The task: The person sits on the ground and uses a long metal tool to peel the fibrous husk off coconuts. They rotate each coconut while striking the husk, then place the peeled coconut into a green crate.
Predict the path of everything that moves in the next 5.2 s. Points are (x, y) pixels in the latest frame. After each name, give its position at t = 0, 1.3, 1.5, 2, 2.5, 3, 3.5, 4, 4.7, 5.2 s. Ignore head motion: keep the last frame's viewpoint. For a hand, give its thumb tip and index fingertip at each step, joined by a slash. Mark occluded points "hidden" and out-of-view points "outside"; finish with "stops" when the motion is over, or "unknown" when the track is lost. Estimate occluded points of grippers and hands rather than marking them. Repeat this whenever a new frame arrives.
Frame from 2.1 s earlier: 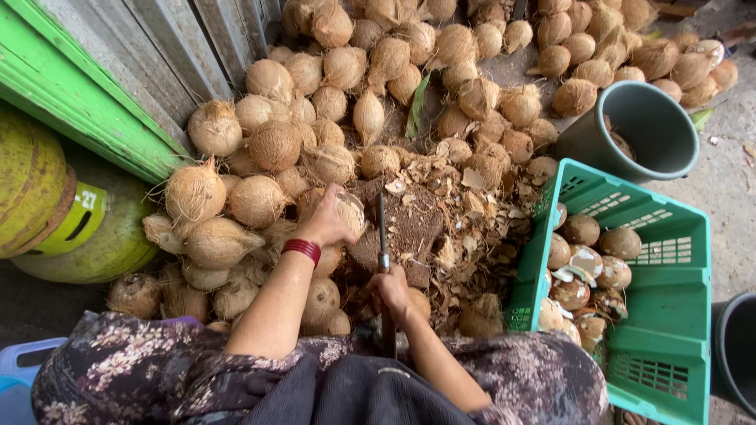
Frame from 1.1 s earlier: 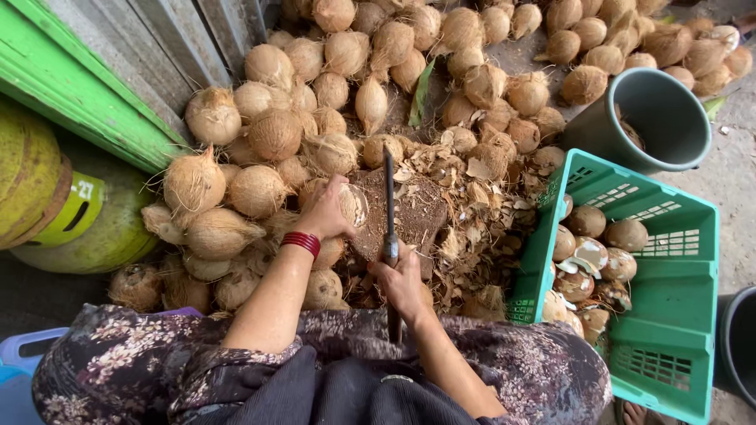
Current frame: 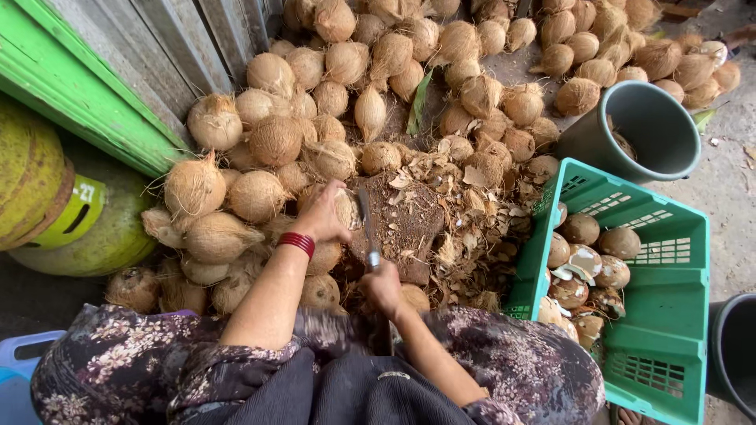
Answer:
small cracked coconut: (338, 211) (341, 215) (335, 211) (340, 211) (346, 220) (346, 222) (348, 216) (346, 219) (347, 220) (354, 220)
long metal machete: (373, 257) (377, 262) (384, 254) (377, 260) (390, 254) (394, 255) (401, 244) (382, 258) (388, 262) (393, 262)
left hand: (350, 242)/(345, 190) (349, 243)/(346, 191) (350, 243)/(344, 190) (361, 237)/(328, 181) (361, 254)/(351, 197) (359, 250)/(348, 198) (358, 250)/(352, 199) (357, 253)/(352, 199) (356, 255)/(355, 199) (361, 251)/(358, 197)
right hand: (364, 284)/(363, 276) (364, 284)/(368, 276) (371, 276)/(376, 271) (365, 280)/(368, 278) (376, 275)/(381, 276) (379, 277)/(384, 274) (385, 269)/(390, 271) (368, 279)/(375, 278) (370, 273)/(378, 278) (378, 271)/(382, 272)

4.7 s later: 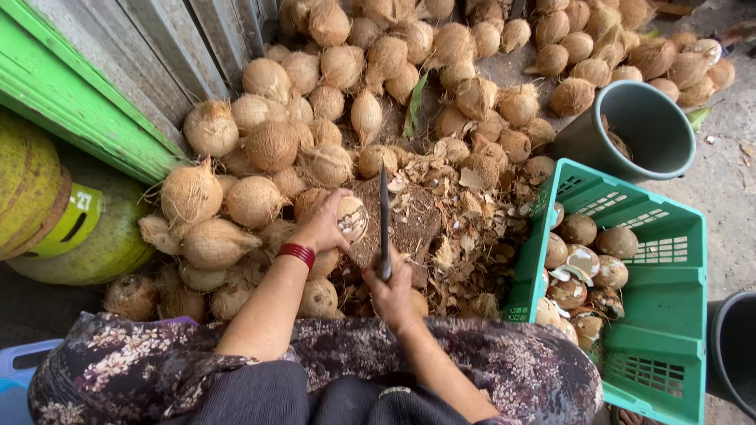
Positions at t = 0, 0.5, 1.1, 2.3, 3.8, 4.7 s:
long metal machete: (385, 259) (390, 259) (388, 259) (384, 259) (399, 251) (385, 261)
left hand: (353, 252)/(352, 196) (358, 248)/(355, 194) (353, 241)/(352, 189) (352, 248)/(356, 193) (353, 243)/(336, 189) (356, 232)/(322, 179)

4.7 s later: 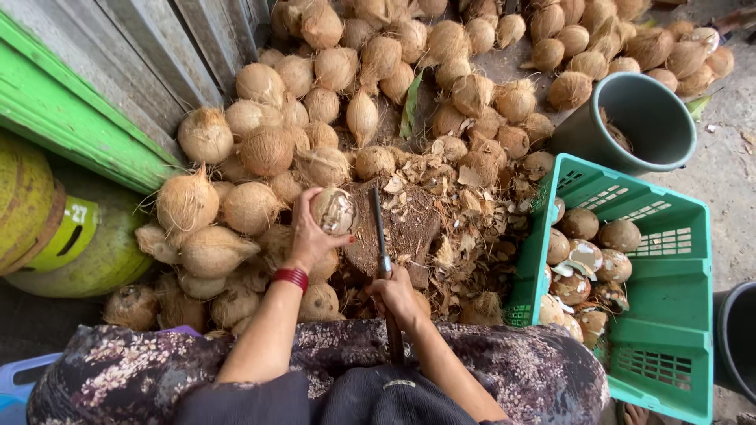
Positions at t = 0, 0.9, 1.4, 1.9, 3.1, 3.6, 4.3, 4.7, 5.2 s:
small cracked coconut: (333, 211) (342, 221) stops
long metal machete: (385, 263) (382, 259) (389, 252) (389, 247) (379, 267) (384, 260) (379, 256) (383, 262) (377, 262)
left hand: (355, 235)/(320, 183) (358, 250)/(334, 193) (351, 247)/(334, 191) (350, 249)/(342, 198) (351, 245)/(334, 192) (356, 246)/(337, 192) (359, 252)/(344, 194) (353, 246)/(343, 192) (354, 246)/(343, 192)

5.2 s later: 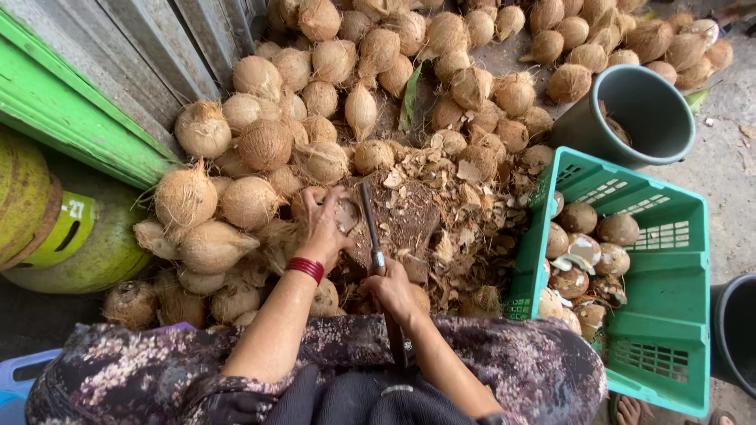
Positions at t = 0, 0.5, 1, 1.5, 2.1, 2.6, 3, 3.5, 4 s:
long metal machete: (378, 260) (392, 251) (379, 257) (393, 249) (382, 263) (380, 259) (387, 243) stops
left hand: (354, 243)/(343, 188) (341, 238)/(342, 189) (362, 235)/(340, 190) (352, 238)/(351, 195) (358, 240)/(345, 191) (346, 235)/(347, 194) (350, 230)/(345, 189) (342, 230)/(343, 184) (343, 241)/(338, 187)
right hand: (368, 283)/(374, 277) (380, 273)/(384, 269) (367, 278)/(373, 271) (378, 262)/(385, 263) (366, 281)/(371, 278) (360, 279)/(366, 275) (371, 261)/(379, 258) (375, 260)/(376, 256) (372, 257)/(381, 262)

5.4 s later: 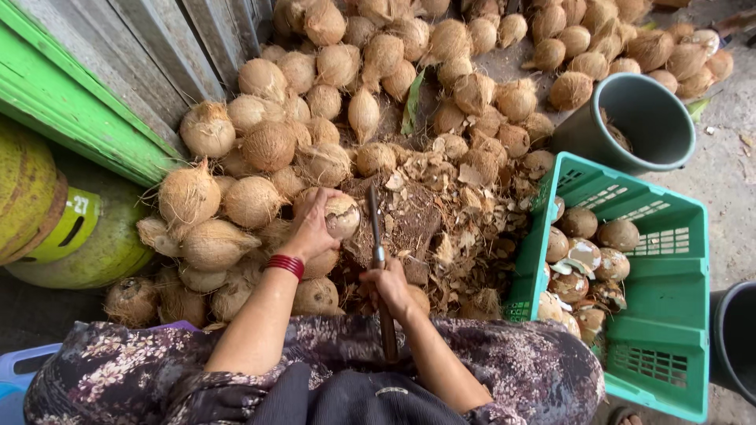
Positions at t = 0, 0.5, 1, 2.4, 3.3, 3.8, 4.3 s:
small cracked coconut: (338, 216) (341, 212) (331, 214) (335, 211) (335, 212) (347, 210) (356, 215)
left hand: (344, 240)/(339, 192) (347, 240)/(347, 191) (345, 242)/(337, 191) (341, 241)/(340, 191) (348, 243)/(343, 187) (358, 245)/(345, 193) (353, 229)/(365, 191)

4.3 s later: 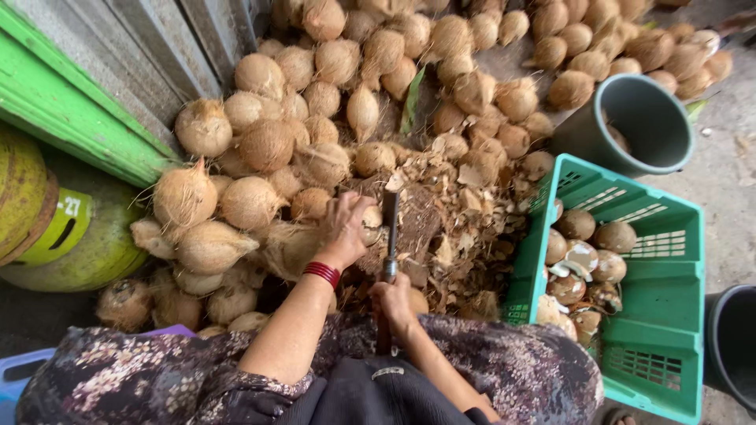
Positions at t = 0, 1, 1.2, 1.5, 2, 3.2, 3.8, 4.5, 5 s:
small cracked coconut: (360, 220) (341, 220) (338, 218) (337, 218) (340, 221) (345, 216) (350, 217) (340, 221) (342, 225)
long metal machete: (390, 267) (394, 247) (369, 264) (376, 252) (373, 269) (378, 258) (382, 263) (376, 266) (366, 263)
left hand: (358, 234)/(370, 197) (349, 246)/(349, 202) (336, 236)/(352, 201) (342, 237)/(348, 197) (353, 242)/(344, 196) (362, 236)/(346, 190) (356, 241)/(351, 198) (347, 225)/(342, 189) (361, 232)/(341, 200)
right hand: (372, 284)/(377, 276) (374, 262)/(379, 263) (354, 283)/(356, 275) (361, 275)/(367, 270) (362, 291)/(365, 286) (376, 283)/(376, 277) (374, 279)/(375, 280) stops

